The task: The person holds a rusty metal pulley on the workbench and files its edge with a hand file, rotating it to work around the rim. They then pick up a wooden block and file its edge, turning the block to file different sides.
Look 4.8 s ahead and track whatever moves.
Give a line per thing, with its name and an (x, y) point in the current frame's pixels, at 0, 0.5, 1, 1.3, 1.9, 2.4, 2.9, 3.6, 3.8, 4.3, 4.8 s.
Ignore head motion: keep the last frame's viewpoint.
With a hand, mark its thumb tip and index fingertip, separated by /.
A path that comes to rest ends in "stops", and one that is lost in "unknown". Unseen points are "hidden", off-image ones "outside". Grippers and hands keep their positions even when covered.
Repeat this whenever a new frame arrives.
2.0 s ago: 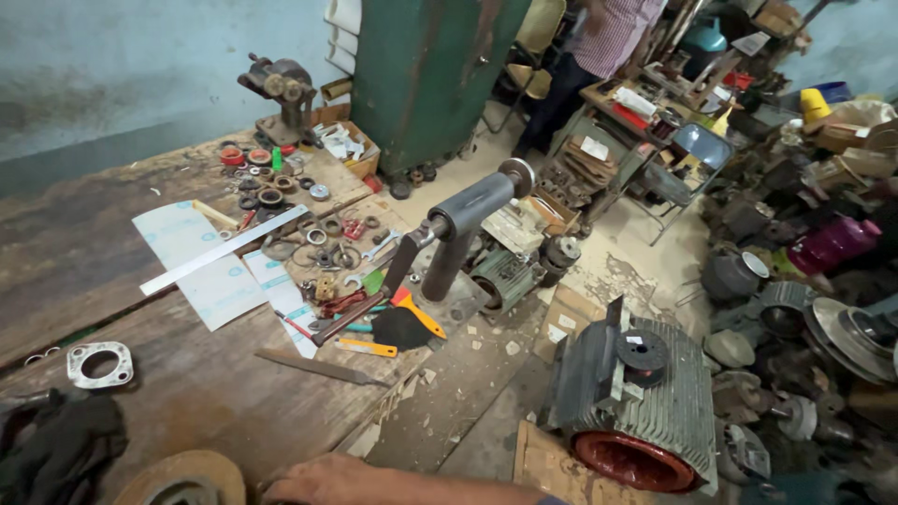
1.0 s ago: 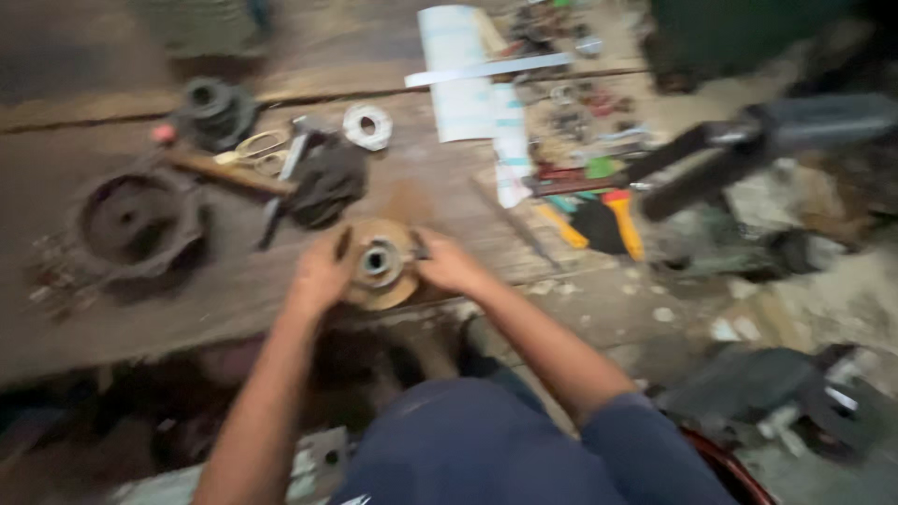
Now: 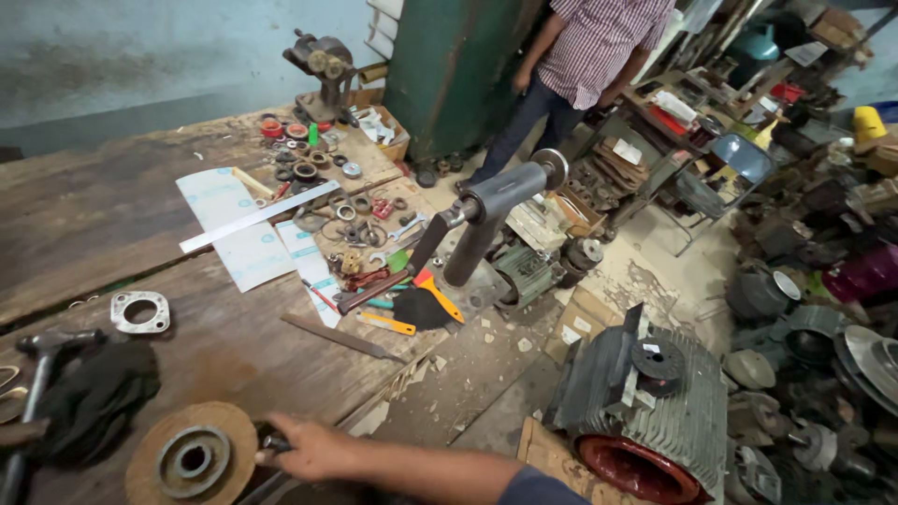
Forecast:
rusty metal pulley: (194, 460) (192, 460) (191, 464) (201, 459) (226, 427) (220, 413) (228, 402) (225, 412) (229, 408) stops
steel chisel: (274, 442) (273, 449) (273, 450) (286, 441) (308, 404) (328, 409) (309, 414) (303, 448) (305, 442) (283, 416) (273, 389)
left hand: (159, 453)/(134, 445) (168, 457)/(132, 454) (167, 464)/(124, 468) (184, 480)/(148, 480) (207, 445)/(177, 442) (260, 437)/(193, 427) (233, 420)/(216, 417) (230, 410)/(192, 386) (231, 410)/(194, 384) stops
right hand: (258, 460)/(257, 426) (256, 472)/(253, 423) (254, 469)/(246, 427) (268, 462)/(259, 425) (292, 420)/(282, 395) (313, 422)/(305, 412) (293, 426)/(279, 390) (283, 460)/(263, 422) (287, 450)/(266, 414) (290, 421)/(244, 383) (264, 411)/(243, 371)

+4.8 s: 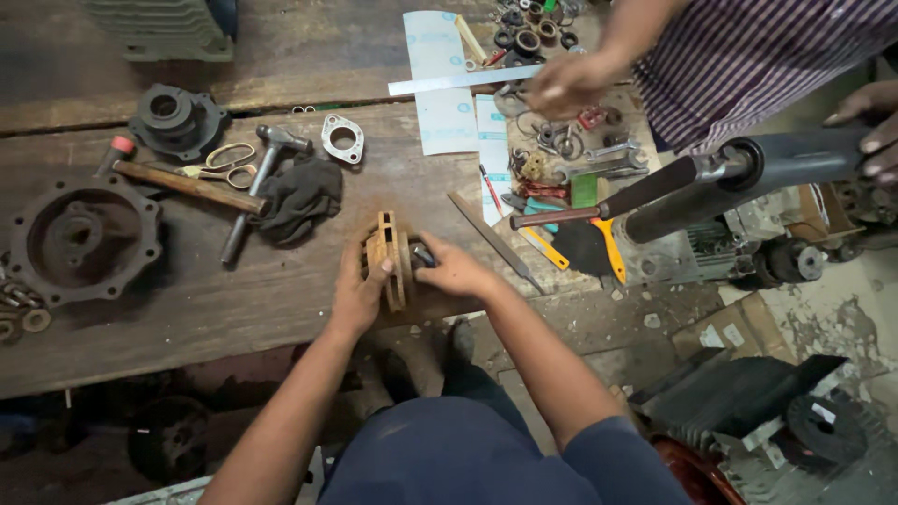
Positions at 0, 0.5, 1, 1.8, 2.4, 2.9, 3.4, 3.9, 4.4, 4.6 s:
rusty metal pulley: (390, 260) (387, 259) (389, 248) (391, 254) (364, 253) (380, 251) (379, 249) (375, 254) stops
steel chisel: (424, 257) (447, 306) (427, 285) (424, 301) (471, 259) (435, 254) (437, 267) hidden hidden hidden
left hand: (390, 262)/(372, 225) (387, 260)/(372, 227) (368, 248)/(365, 237) (378, 260)/(345, 223) (338, 240)/(339, 216) (385, 246)/(362, 222) (380, 237)/(363, 220) (374, 244)/(349, 228) stops
right hand: (410, 272)/(406, 229) (427, 300)/(415, 293) (405, 289)/(414, 251) (417, 310)/(417, 267) (465, 266)/(466, 243) (452, 274)/(445, 260) (443, 283)/(450, 260) (413, 280)/(404, 235) (386, 272)/(382, 223) (398, 268)/(395, 237)

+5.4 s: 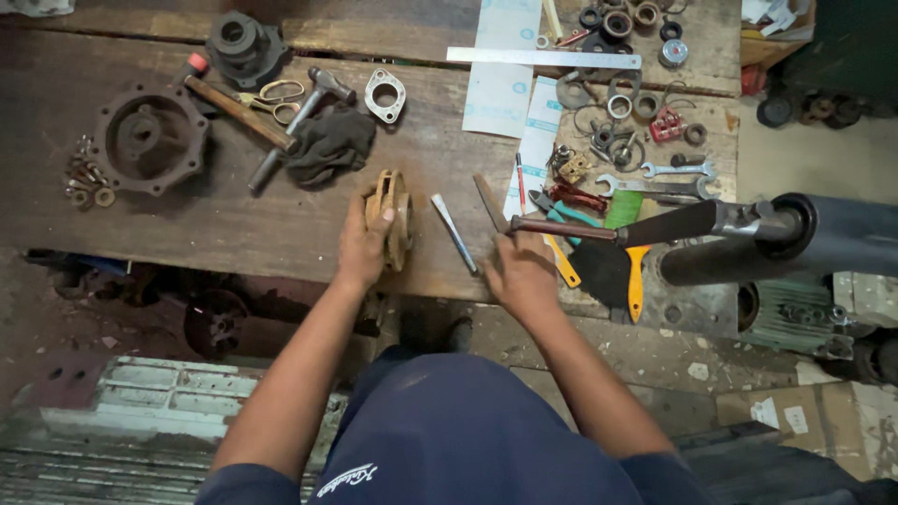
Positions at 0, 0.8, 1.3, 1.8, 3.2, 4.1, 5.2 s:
rusty metal pulley: (390, 219) (399, 214) (410, 220) (410, 217) (410, 209) (412, 206) (404, 211)
flat hand file: (501, 224) (456, 235) (417, 244) (418, 240) (417, 236) (413, 230) (446, 294)
left hand: (389, 211)/(376, 187) (405, 211)/(391, 183) (414, 225)/(401, 188) (413, 219)/(401, 189) (411, 204)/(402, 176) (411, 199)/(402, 172) (400, 205)/(394, 179)
right hand: (487, 262)/(500, 235) (471, 262)/(485, 227) (435, 283)/(438, 239) (432, 286)/(436, 245) (431, 287)/(438, 246) (430, 285)/(437, 237) (454, 314)/(460, 275)

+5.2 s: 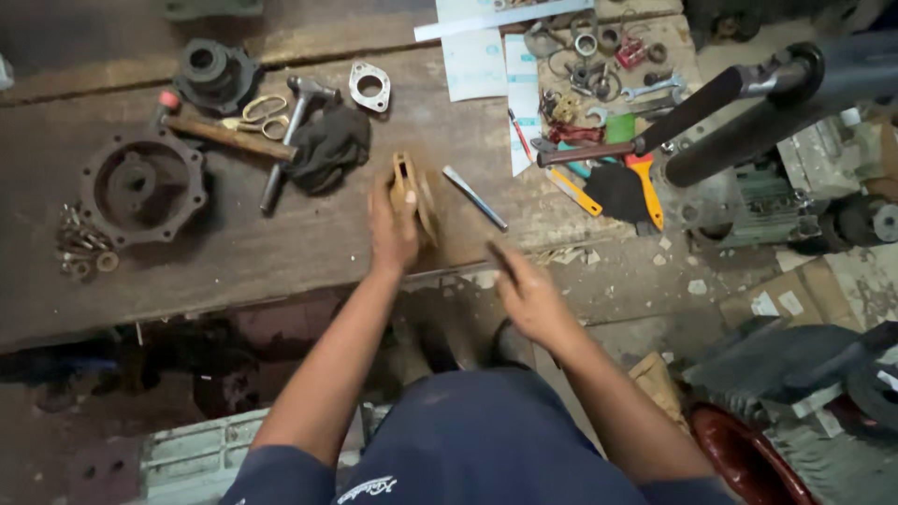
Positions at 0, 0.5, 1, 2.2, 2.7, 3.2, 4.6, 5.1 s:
rusty metal pulley: (413, 198) (417, 196) (411, 205) (421, 212) (425, 217) (426, 219) (419, 218) (411, 216)
flat hand file: (494, 250) (452, 221) (443, 232) (451, 233) (453, 238) (451, 235) (491, 232) (463, 239)
left hand: (409, 191)/(394, 170) (410, 161)/(393, 160) (410, 190)/(388, 167) (426, 209)/(404, 182) (433, 213)/(411, 182) (436, 219)/(407, 187) (427, 223)/(403, 189) (405, 213)/(384, 185)
right hand: (494, 277)/(490, 239) (460, 249)/(462, 221) (456, 260)/(466, 258) (455, 255)/(466, 247) (460, 253)/(471, 241) (457, 249)/(467, 238) (478, 204)/(475, 208) (471, 268)/(472, 256)

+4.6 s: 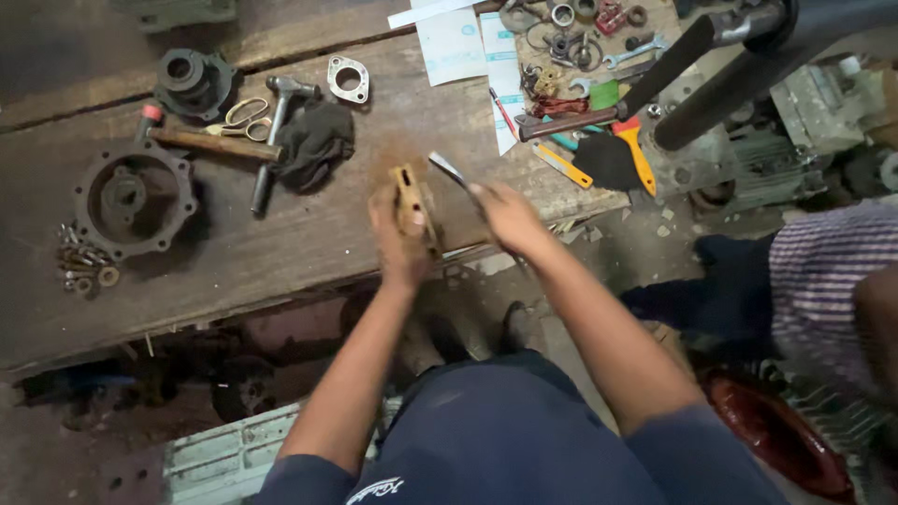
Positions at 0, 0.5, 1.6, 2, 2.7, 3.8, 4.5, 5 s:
flat hand file: (488, 217) (459, 226) (451, 238) (448, 215) (455, 234) (447, 222) (451, 219) (451, 231)
left hand: (422, 213)/(396, 182) (399, 206)/(377, 179) (423, 207)/(401, 191) (423, 204)/(401, 189) (432, 204)/(407, 187) (422, 200)/(404, 187) stops
right hand: (473, 190)/(471, 195) (470, 255)/(470, 243) (459, 252)/(463, 253) (459, 242)/(467, 234) (462, 244)/(467, 227) (460, 252)/(470, 235) (458, 233)/(462, 221) (454, 242)/(465, 231)

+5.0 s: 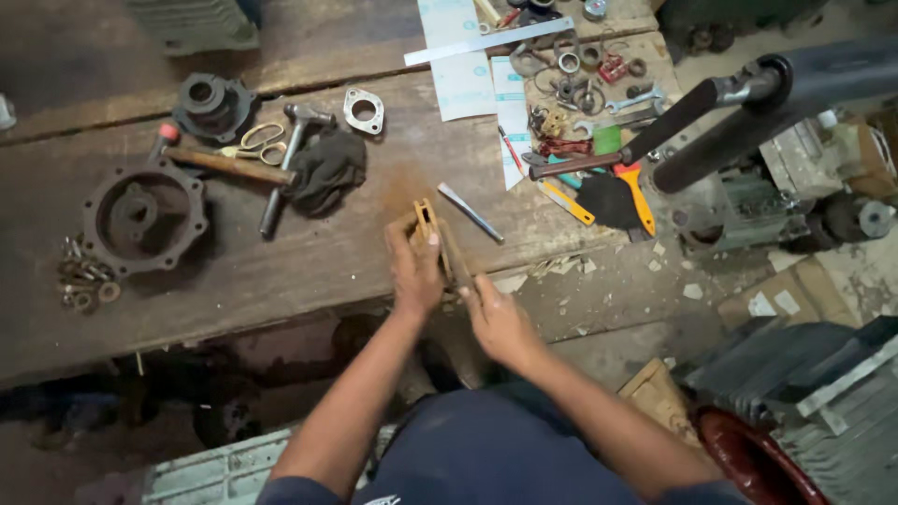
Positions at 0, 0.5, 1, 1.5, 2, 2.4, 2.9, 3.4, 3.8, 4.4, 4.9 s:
rusty metal pulley: (429, 241) (431, 234) (414, 220) (412, 235) (412, 234) (412, 235) (415, 233) (415, 231) (425, 230) (418, 232) (420, 236)
flat hand file: (457, 262) (455, 240) (464, 252) (444, 258) (442, 255) (437, 240) (441, 239) (445, 255) (457, 250) (446, 238) (449, 263)
left hand: (429, 235)/(413, 218) (432, 231)/(413, 215) (413, 214)/(397, 195) (414, 218)/(393, 206) (417, 223)/(393, 208) (416, 220)/(393, 206) (420, 226)/(394, 211) (415, 214)/(399, 202) (429, 224)/(406, 207) stops
right hand: (461, 273)/(470, 262) (462, 258)/(471, 244) (478, 278)/(492, 281) (457, 293)/(471, 287) (454, 282)/(463, 269) (452, 275)/(461, 272) (453, 267)/(463, 253) (449, 271)/(457, 255) (459, 260)/(467, 248) (452, 265)/(463, 256) (453, 273)/(461, 246)

